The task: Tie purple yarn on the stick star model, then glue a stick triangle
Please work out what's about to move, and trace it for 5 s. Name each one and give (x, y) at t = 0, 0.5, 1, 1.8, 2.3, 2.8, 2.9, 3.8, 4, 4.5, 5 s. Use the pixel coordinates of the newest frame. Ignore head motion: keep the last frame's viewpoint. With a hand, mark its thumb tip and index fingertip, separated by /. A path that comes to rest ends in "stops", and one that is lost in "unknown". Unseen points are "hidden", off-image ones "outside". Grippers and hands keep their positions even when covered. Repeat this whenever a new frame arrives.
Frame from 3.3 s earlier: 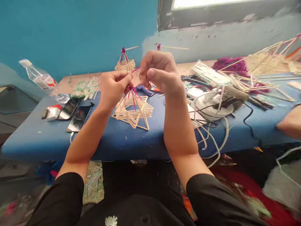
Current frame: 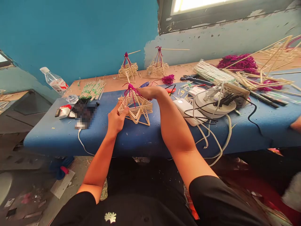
stick star model with purple yarn: (135, 105) (135, 105) (129, 107) (128, 109) (127, 107) (123, 100) (123, 101) (128, 109) stops
left hand: (128, 106)/(124, 99) (128, 107)/(126, 98) (116, 95)/(118, 94) (130, 121)/(114, 99) (125, 120)/(114, 99) (118, 108)/(105, 93) (119, 107)/(107, 95) (116, 107)/(114, 98) (118, 109)/(115, 99) (120, 111)/(117, 101) (120, 112)/(118, 102)

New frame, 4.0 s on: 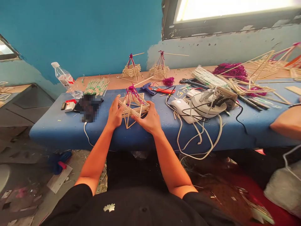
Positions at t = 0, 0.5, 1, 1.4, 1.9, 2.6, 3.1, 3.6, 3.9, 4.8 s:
left hand: (123, 105)/(120, 96) (125, 107)/(122, 98) (125, 108)/(122, 99) (124, 108)/(123, 99) (124, 108)/(123, 100) (124, 107)/(122, 98) (124, 107)/(118, 95) (121, 112)/(114, 105) (135, 124)/(132, 122) (134, 123)/(135, 118)
right hand: (131, 116)/(145, 102) (133, 116)/(144, 102) (133, 115)/(145, 101) (133, 116)/(146, 99) (133, 116)/(148, 95) (133, 116)/(149, 95) (133, 117)/(149, 99) (133, 121)/(149, 100) (137, 118)/(149, 101) (138, 114)/(148, 99)

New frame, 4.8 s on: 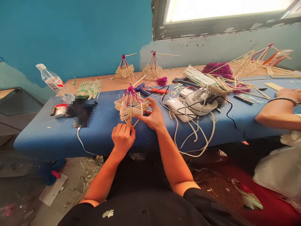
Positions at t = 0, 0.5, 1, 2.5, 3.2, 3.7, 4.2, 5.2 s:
stick star model with purple yarn: (131, 105) (131, 105) (128, 107) (120, 109) (123, 107) stops
left hand: (130, 126)/(131, 120) (132, 127)/(131, 124) (123, 126)/(125, 123) (123, 120)/(116, 106) (119, 120)/(115, 105) (112, 118)/(116, 107) (111, 119)/(116, 107) (110, 116)/(115, 108)
right hand: (133, 116)/(143, 100) (133, 118)/(145, 101) (137, 123)/(144, 101) (126, 105)/(126, 107) (125, 101)/(127, 105) (125, 99)/(126, 103) (128, 94)/(127, 97) (124, 88)/(123, 91)

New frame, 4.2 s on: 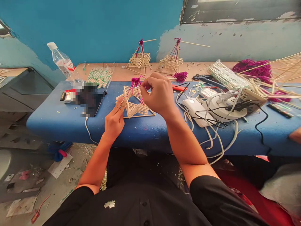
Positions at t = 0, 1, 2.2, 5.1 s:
left hand: (120, 112)/(127, 100) (120, 109)/(126, 101) (135, 85)/(138, 83) (138, 85)/(142, 85)
right hand: (143, 87)/(141, 90) (141, 79)/(138, 82) (139, 79)/(138, 82) unknown

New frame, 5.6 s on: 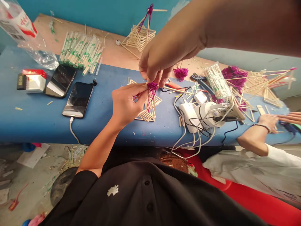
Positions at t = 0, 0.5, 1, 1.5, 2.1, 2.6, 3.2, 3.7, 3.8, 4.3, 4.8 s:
stick star model with purple yarn: (145, 102) (144, 101) (141, 104) (141, 102) (141, 103) (137, 104) (142, 109) (144, 116) stops
left hand: (148, 89)/(152, 91) (142, 89)/(148, 87) (134, 117)/(121, 85) (137, 117)/(123, 92) (135, 122)/(117, 88) (115, 114)/(113, 109) (118, 93)/(121, 88) (147, 115)/(147, 108) (146, 113)/(147, 107) (143, 109)/(146, 106) (143, 109)/(142, 108)
right hand: (132, 70)/(141, 68) (160, 65)/(154, 70) (153, 117)/(163, 103) (143, 119)/(159, 91) (142, 124)/(161, 91) (150, 123)/(151, 121) (165, 127)/(161, 127) (153, 107)/(153, 107) (154, 106)/(153, 108) (154, 106)/(156, 108) (150, 104)/(151, 107)

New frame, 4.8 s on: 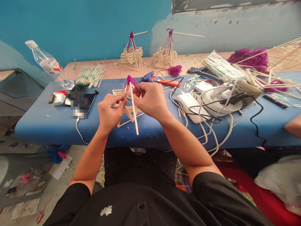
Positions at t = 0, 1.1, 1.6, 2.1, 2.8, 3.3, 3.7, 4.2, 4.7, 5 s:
stick star model with purple yarn: (128, 104) (132, 103) (132, 103) (132, 103) (132, 100) (133, 103) (135, 102) (137, 104) stops
left hand: (125, 100)/(126, 100) (124, 98)/(128, 100) (124, 99)/(131, 92) (124, 99)/(130, 96) (131, 77)/(134, 65) (131, 85)/(136, 67) (130, 84)/(137, 69) (139, 85)/(141, 71) (134, 86)/(142, 77) (130, 87)/(142, 77)
right hand: (131, 95)/(133, 97) (136, 87)/(135, 91) (138, 86)/(138, 89) (132, 82)/(136, 84) (134, 81)/(135, 83) (135, 86)/(134, 88) (135, 86)/(135, 89) (133, 87)/(135, 90) (137, 90)/(136, 91) (142, 93)/(141, 88)

